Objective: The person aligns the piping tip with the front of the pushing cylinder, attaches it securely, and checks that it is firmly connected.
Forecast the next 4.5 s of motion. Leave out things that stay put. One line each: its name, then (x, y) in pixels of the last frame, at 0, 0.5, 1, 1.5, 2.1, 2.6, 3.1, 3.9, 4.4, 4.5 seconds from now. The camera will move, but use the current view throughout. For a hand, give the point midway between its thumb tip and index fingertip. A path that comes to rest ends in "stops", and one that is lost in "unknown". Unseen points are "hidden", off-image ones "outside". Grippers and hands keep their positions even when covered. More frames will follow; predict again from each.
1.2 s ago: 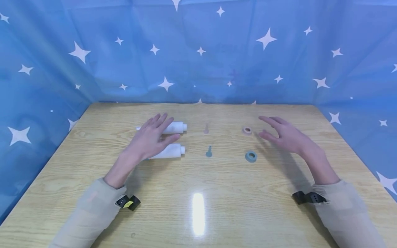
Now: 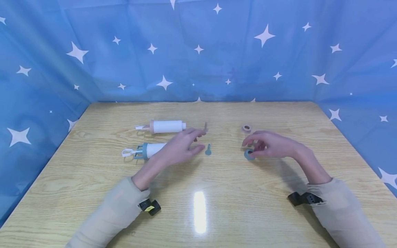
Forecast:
teal piping tip: (208, 150) (208, 150) (208, 151) (208, 148) (210, 140) (214, 141) (218, 142) (224, 140) stops
teal coupler ring: (249, 155) (249, 154) (247, 153) (242, 146) (235, 139) (231, 140) (228, 141) stops
left hand: (211, 139) (216, 147) (215, 152) (214, 148) (216, 143) (221, 142) (226, 144) (227, 143) (224, 138) (224, 139)
right hand: (251, 153) (252, 156) (252, 154) (246, 148) (241, 141) (238, 142) (236, 144) stops

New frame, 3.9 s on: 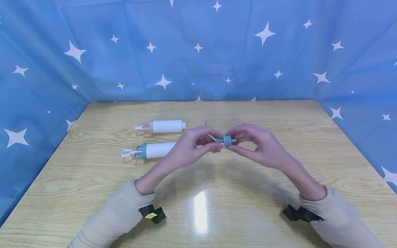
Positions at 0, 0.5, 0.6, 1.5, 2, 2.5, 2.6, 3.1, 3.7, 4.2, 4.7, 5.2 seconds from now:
white piping syringe with teal collar: (157, 150) (157, 150) (157, 150) (157, 150) (157, 150) (157, 150) (157, 150) (157, 150) (157, 150) (157, 150) (158, 149) (164, 144)
teal piping tip: (224, 141) (223, 139) (224, 139) (233, 145) stops
left hand: (227, 143) (225, 138) (224, 139) (224, 143) (223, 143) (224, 144) (224, 145) (209, 146) (186, 139) (176, 147) (170, 151) (177, 144)

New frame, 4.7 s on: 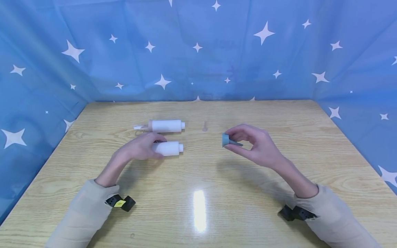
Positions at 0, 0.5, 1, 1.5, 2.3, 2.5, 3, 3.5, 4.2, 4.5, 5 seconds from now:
white piping syringe with teal collar: (157, 149) (164, 144) (174, 142) (182, 145) (186, 148) stops
teal coupler ring: (225, 140) (225, 140) (225, 140) (222, 143) stops
left hand: (170, 151) (177, 144) (189, 143) (197, 147) (201, 150) stops
right hand: (232, 143) (232, 143) (232, 143) (228, 145) (226, 149) (226, 148) stops

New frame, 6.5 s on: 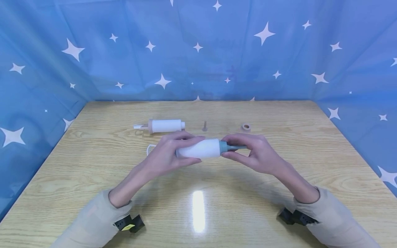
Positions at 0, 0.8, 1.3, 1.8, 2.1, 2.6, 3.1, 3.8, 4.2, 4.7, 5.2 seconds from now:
white piping syringe with teal collar: (192, 149) (195, 146) (191, 145) (192, 148) (192, 153) (192, 157) (193, 154) stops
teal piping tip: (234, 147) (235, 141) (229, 142) (227, 147) (226, 155) stops
teal coupler ring: (223, 147) (225, 141) (220, 143) (218, 147) (218, 154) (218, 159) (218, 156) stops
left hand: (207, 151) (200, 149) (197, 148) (195, 150) (196, 155) (197, 159) (198, 154) (197, 145) (198, 137) (206, 125) (213, 129)
right hand: (227, 150) (231, 144) (233, 145) (237, 150) (237, 156) (237, 162) (237, 158) (247, 143) (252, 131) (251, 125) (249, 127)

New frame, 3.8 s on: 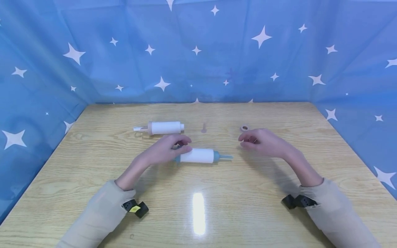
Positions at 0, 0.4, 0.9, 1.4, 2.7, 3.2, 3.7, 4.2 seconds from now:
pink piping tip: (204, 128) (204, 128) (204, 128) (204, 128) (204, 122) (209, 123) (215, 129) (215, 131)
pink coupler ring: (244, 129) (244, 129) (244, 129) (244, 128) (238, 124) (234, 121) (228, 127) (223, 130)
left hand: (196, 146) (197, 138) (205, 126) (212, 130) (212, 123) (215, 126) (214, 129) (215, 130)
right hand: (246, 144) (250, 132) (249, 126) (247, 128) (242, 125) (239, 123) (236, 127) (231, 131)

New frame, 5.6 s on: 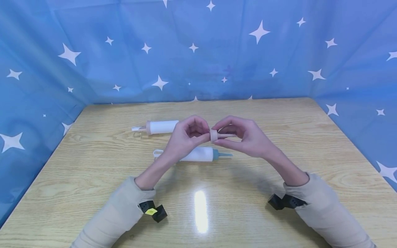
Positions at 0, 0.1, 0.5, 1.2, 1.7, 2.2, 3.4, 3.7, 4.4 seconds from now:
white piping syringe with pink collar: (161, 127) (161, 127) (161, 127) (161, 127) (161, 127) (162, 127) (168, 124) (176, 123) (188, 127)
pink piping tip: (224, 136) (224, 136) (223, 135) (225, 133) (225, 132) (224, 132) (229, 127) stops
pink coupler ring: (213, 136) (214, 135) (215, 133) (218, 130) (217, 131) (217, 130) (221, 125) stops
left hand: (214, 133) (214, 132) (212, 128) (189, 118) (174, 120) (169, 126) (178, 124) (187, 124) (200, 130)
right hand: (221, 137) (221, 137) (223, 135) (224, 132) (223, 132) (223, 132) (227, 127) stops

